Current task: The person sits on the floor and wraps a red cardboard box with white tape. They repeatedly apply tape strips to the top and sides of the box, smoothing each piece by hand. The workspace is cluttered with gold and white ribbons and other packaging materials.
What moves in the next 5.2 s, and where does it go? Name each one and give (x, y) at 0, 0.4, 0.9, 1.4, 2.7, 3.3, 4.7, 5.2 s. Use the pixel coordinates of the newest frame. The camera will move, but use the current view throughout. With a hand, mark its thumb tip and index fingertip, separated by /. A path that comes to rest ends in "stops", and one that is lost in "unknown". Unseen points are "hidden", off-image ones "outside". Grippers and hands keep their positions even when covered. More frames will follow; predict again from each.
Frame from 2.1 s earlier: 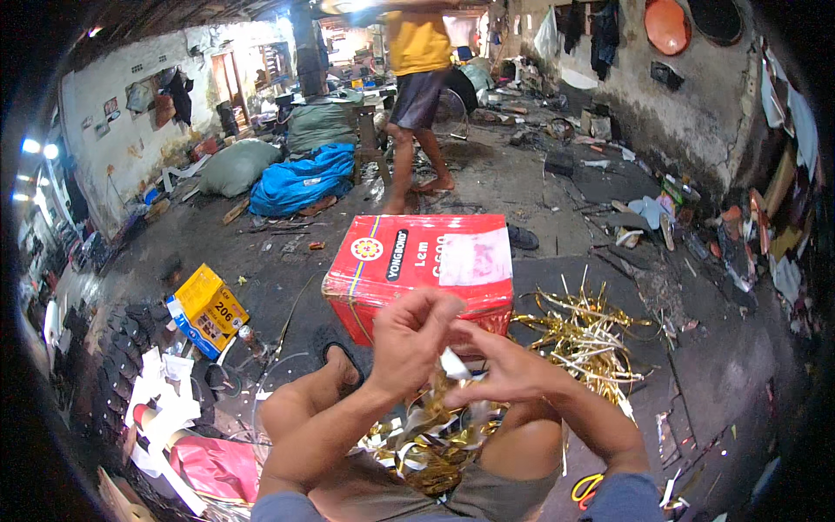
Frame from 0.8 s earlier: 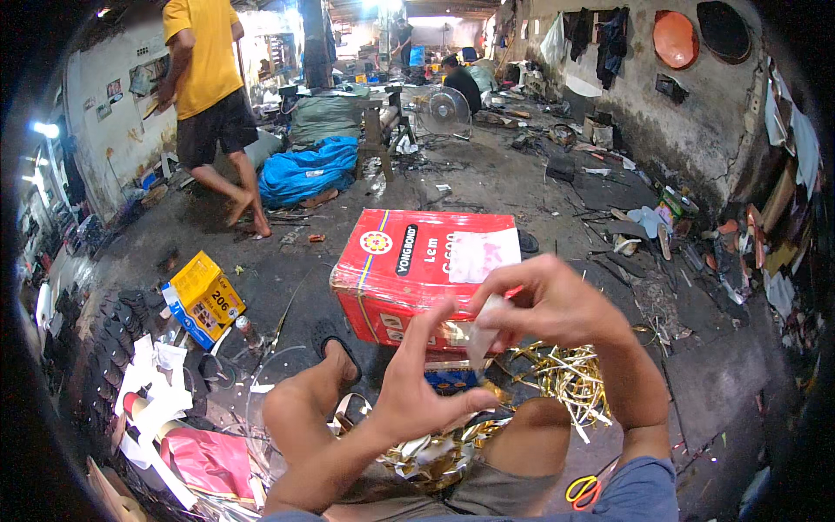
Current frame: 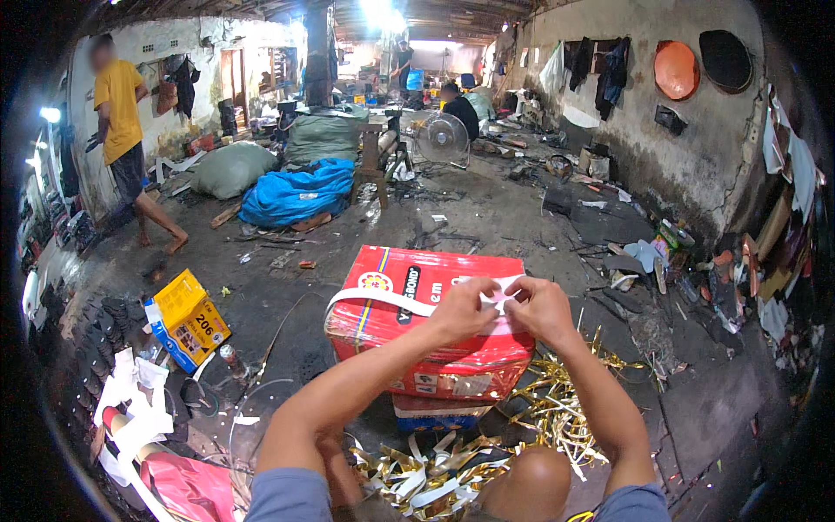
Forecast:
gold and white ribbon strip: (407, 304) (411, 301) (409, 298) (417, 303) (424, 309) (509, 332) (508, 421) (596, 386)
left hand: (496, 311)/(495, 290) (504, 306)/(500, 300) (508, 308)/(502, 303) (500, 302)/(498, 302) (521, 299)/(518, 299) (519, 302)/(519, 301) (523, 320)/(534, 301) (410, 480)/(402, 475)
right hand: (509, 302)/(511, 295) (514, 307)/(517, 301) (519, 306)/(521, 299) (515, 294)/(524, 290) (526, 289)/(523, 304) (498, 385)/(499, 387) (519, 413)/(522, 416) (620, 356)/(620, 355)

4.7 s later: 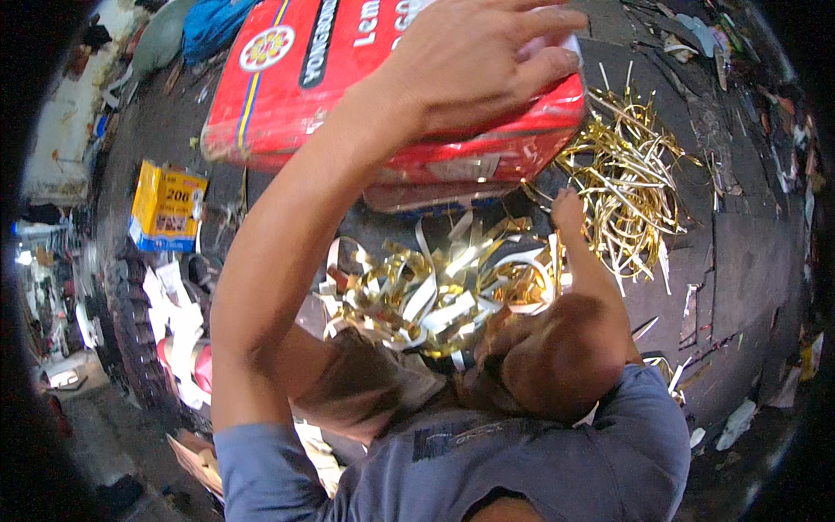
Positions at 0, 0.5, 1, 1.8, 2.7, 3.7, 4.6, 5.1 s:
gold and white ribbon strip: (544, 198) (660, 192) hidden hidden hidden hidden hidden hidden
gold and white ribbon strip: hidden hidden (369, 256) hidden (770, 83) (340, 61) (337, 57) (345, 55)
left hand: (557, 60)/(576, 29) (427, 288)/(418, 281) (377, 282)/(378, 256) (396, 249)/(386, 247) (452, 322)/(441, 303) (256, 28)/(256, 18) (526, 47)/(521, 41) (522, 39)/(514, 36)
right hand: (557, 189)/(560, 193) (698, 164)/(696, 161) (383, 330)/(386, 280) unknown

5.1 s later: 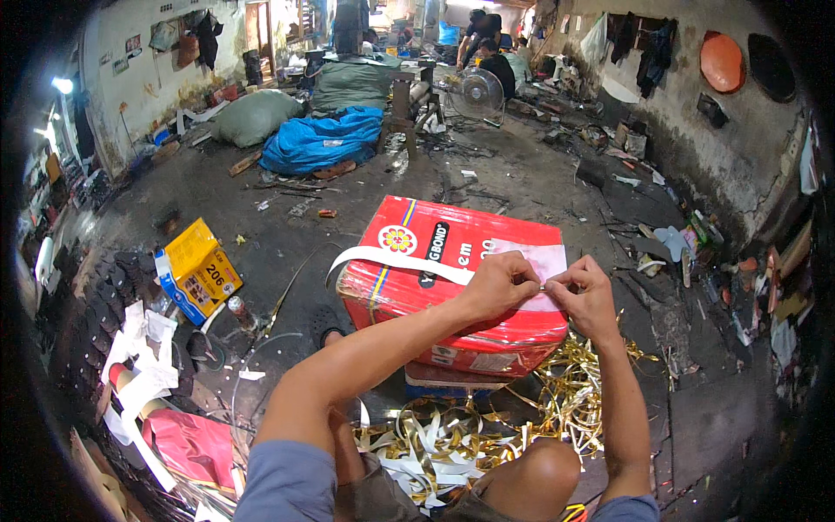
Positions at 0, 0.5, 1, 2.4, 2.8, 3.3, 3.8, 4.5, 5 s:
gold and white ribbon strip: (431, 268) (436, 272) (442, 280) (529, 309) (515, 329) (535, 333) (522, 402) hidden hidden
gold and white ribbon strip: hidden hidden hidden hidden hidden hidden hidden (461, 431) (479, 383)
left hand: (537, 287)/(533, 284) (544, 283)/(539, 280) (556, 284)/(553, 283) (545, 280)/(545, 282) (548, 282)/(548, 281) (552, 287)/(563, 281) (571, 331)/(579, 316) (425, 449)/(417, 449) (482, 435)/(477, 431)
right hand: (550, 288)/(553, 282) (554, 276)/(563, 287) (572, 284)/(564, 302) (511, 345)/(507, 353) (498, 378)/(496, 386) (507, 382)/(509, 388) (532, 396)/(529, 401) (467, 425)/(461, 426) (525, 403)/(528, 399)

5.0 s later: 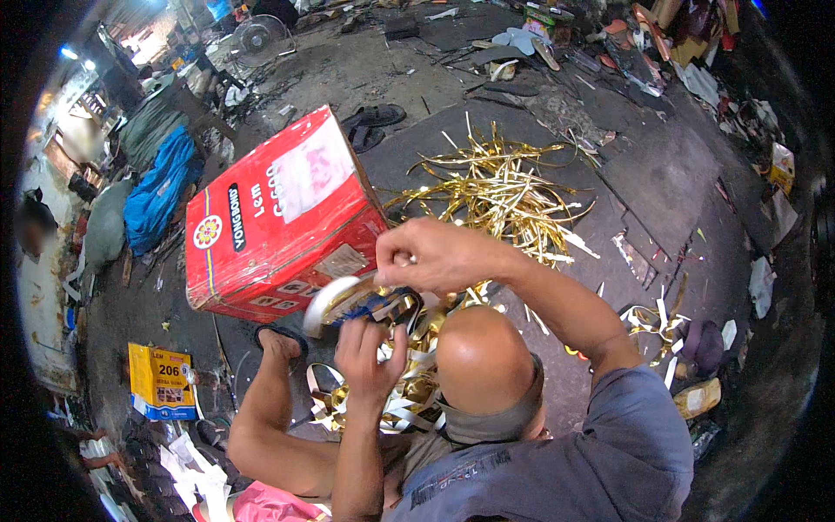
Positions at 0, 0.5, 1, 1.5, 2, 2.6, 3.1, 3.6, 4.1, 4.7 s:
gold and white ribbon strip: (342, 294) (281, 322) (357, 313) (249, 216) (254, 222) (254, 227) (258, 224) stops
left hand: (397, 332)/(386, 333) (222, 357)/(212, 333) (363, 362)/(290, 247) (188, 263)/(195, 268) (329, 172)/(315, 145) (337, 177)/(332, 175) (342, 174)/(340, 168) (337, 175)/(332, 173) (337, 167)/(337, 165) (351, 154)/(351, 155)
right hand: (381, 287)/(394, 277) (369, 276)/(362, 258) (349, 313)/(330, 281) (331, 160)/(339, 164) (326, 170)/(331, 148) (347, 172)/(348, 162) (356, 165)/(352, 154) (344, 164)/(350, 156) (352, 142)/(368, 151) (370, 144)/(375, 160)

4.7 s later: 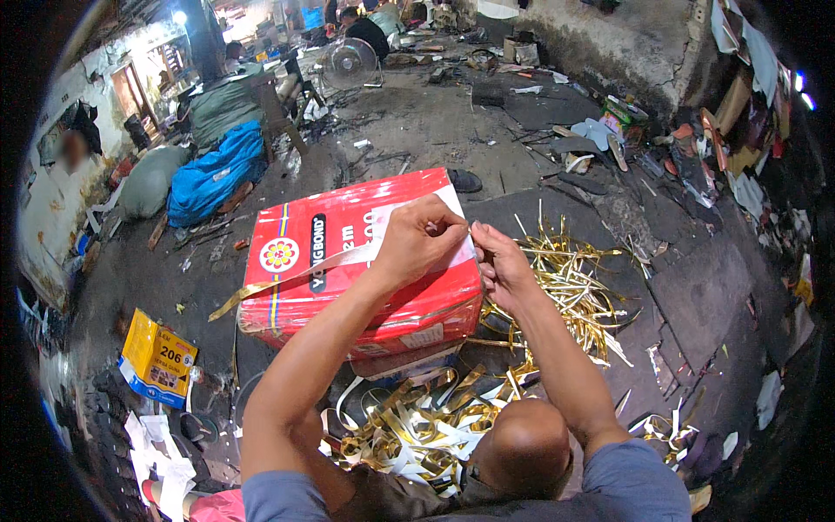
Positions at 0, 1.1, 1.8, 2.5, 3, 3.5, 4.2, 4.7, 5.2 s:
gold and white ribbon strip: (342, 260) (461, 275) (656, 364) (504, 318) hidden hidden hidden hidden hidden
gold and white ribbon strip: hidden hidden hidden hidden hidden (454, 349) (303, 262) (328, 269) (333, 272)
left hand: (461, 228)/(459, 228) (448, 230)/(448, 228) (579, 317)/(556, 253) (405, 416)/(406, 432) (403, 405)/(398, 383) (462, 351)/(473, 346) (194, 256)/(193, 259) (436, 248)/(432, 221) (439, 247)/(438, 236)
right hand: (476, 222)/(477, 239) (459, 324)/(461, 319) (567, 264)/(579, 257) (602, 168)/(609, 165) (592, 225)/(598, 223) (538, 298)/(502, 269) (431, 250)/(433, 253) (465, 225)/(457, 212) (457, 244)/(455, 229)

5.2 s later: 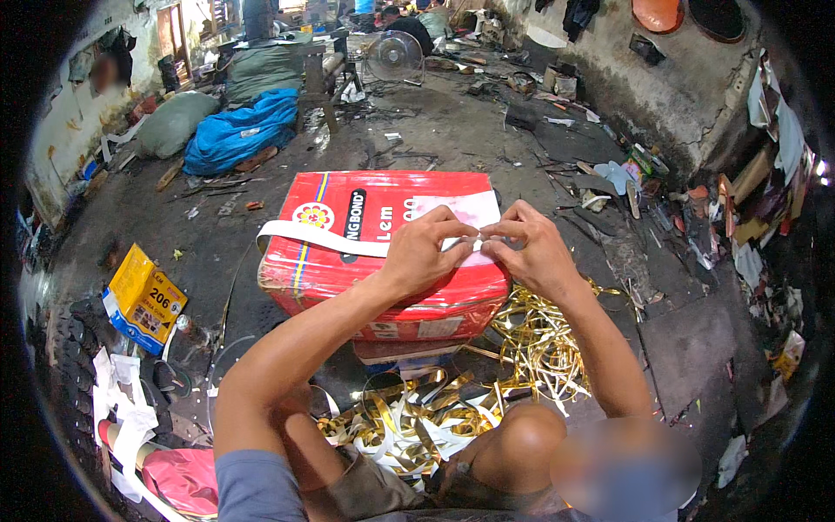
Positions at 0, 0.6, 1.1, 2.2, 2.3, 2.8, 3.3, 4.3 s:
gold and white ribbon strip: (363, 248) (361, 242) (364, 242) (374, 246) (372, 246) (371, 246) (463, 243) (464, 287)
left hand: (471, 247)/(470, 237) (472, 245)/(468, 240) (471, 241)/(467, 239) (487, 236)/(487, 238) (483, 236)/(483, 237) (482, 236)/(482, 233) (474, 236)/(475, 238) (472, 237)/(477, 234)
right hand: (488, 248)/(488, 234) (489, 240)/(492, 232) (492, 230)/(500, 236) (494, 210)/(493, 228) (489, 217)/(486, 234) (477, 249)/(472, 259) (465, 296)/(464, 298) (465, 342)/(466, 347)

